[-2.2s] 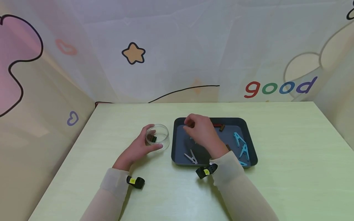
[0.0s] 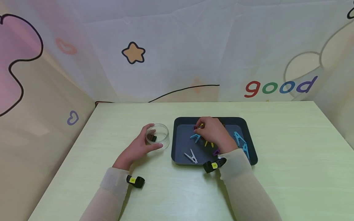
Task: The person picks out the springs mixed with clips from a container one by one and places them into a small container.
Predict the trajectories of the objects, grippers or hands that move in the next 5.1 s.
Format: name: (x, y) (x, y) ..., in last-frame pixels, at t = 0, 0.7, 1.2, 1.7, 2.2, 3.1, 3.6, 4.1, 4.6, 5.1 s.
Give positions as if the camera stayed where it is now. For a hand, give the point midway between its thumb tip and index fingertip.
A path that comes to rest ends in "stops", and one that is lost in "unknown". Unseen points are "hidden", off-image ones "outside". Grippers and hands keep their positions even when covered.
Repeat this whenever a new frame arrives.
right hand: (196, 128) (199, 132) (200, 134) (200, 138) (201, 138) (200, 133) (197, 130) (196, 127) (193, 125) (187, 125)

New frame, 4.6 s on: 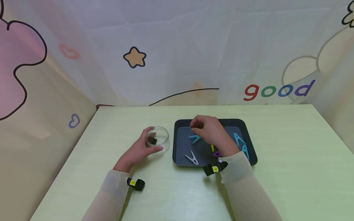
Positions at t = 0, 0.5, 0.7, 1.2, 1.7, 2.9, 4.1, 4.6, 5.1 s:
red coil spring: hidden hidden hidden hidden (175, 128) (166, 133) (163, 136) (163, 137) (152, 141)
right hand: (192, 127) (187, 127) (186, 128) (181, 127) (176, 127) (168, 132) (165, 134) stops

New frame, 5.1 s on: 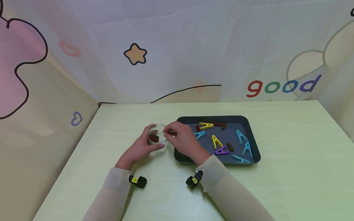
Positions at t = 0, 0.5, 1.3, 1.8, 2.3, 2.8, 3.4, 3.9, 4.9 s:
right hand: (167, 132) (167, 130) (177, 121) (186, 115) (190, 115) (193, 118) (194, 121) (195, 124) (198, 127)

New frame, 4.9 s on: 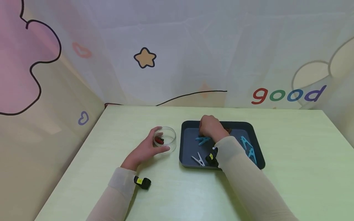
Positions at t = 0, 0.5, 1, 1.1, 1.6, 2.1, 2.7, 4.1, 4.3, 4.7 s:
red coil spring: (201, 133) (201, 133) hidden hidden hidden hidden hidden (184, 126) (183, 126) (181, 127)
right hand: (203, 131) (202, 131) (199, 128) (198, 126) (195, 126) (191, 126) (189, 126) (184, 125) (184, 125) (182, 127)

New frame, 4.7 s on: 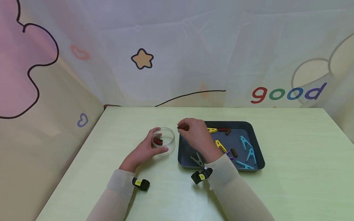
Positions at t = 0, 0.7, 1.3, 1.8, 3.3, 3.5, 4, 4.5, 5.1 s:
red coil spring: (179, 128) (176, 129) (173, 131) (171, 132) (168, 134) (168, 135) (157, 139) stops
right hand: (180, 127) (177, 129) (173, 131) stops

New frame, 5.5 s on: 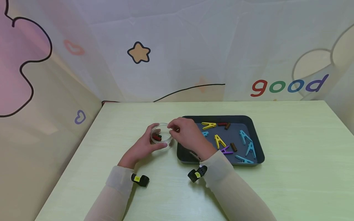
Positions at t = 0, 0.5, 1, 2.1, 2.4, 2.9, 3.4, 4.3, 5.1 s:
right hand: (171, 129) (173, 129) (175, 128) (183, 129) (186, 129) (193, 130) (198, 130) (207, 130) (212, 131)

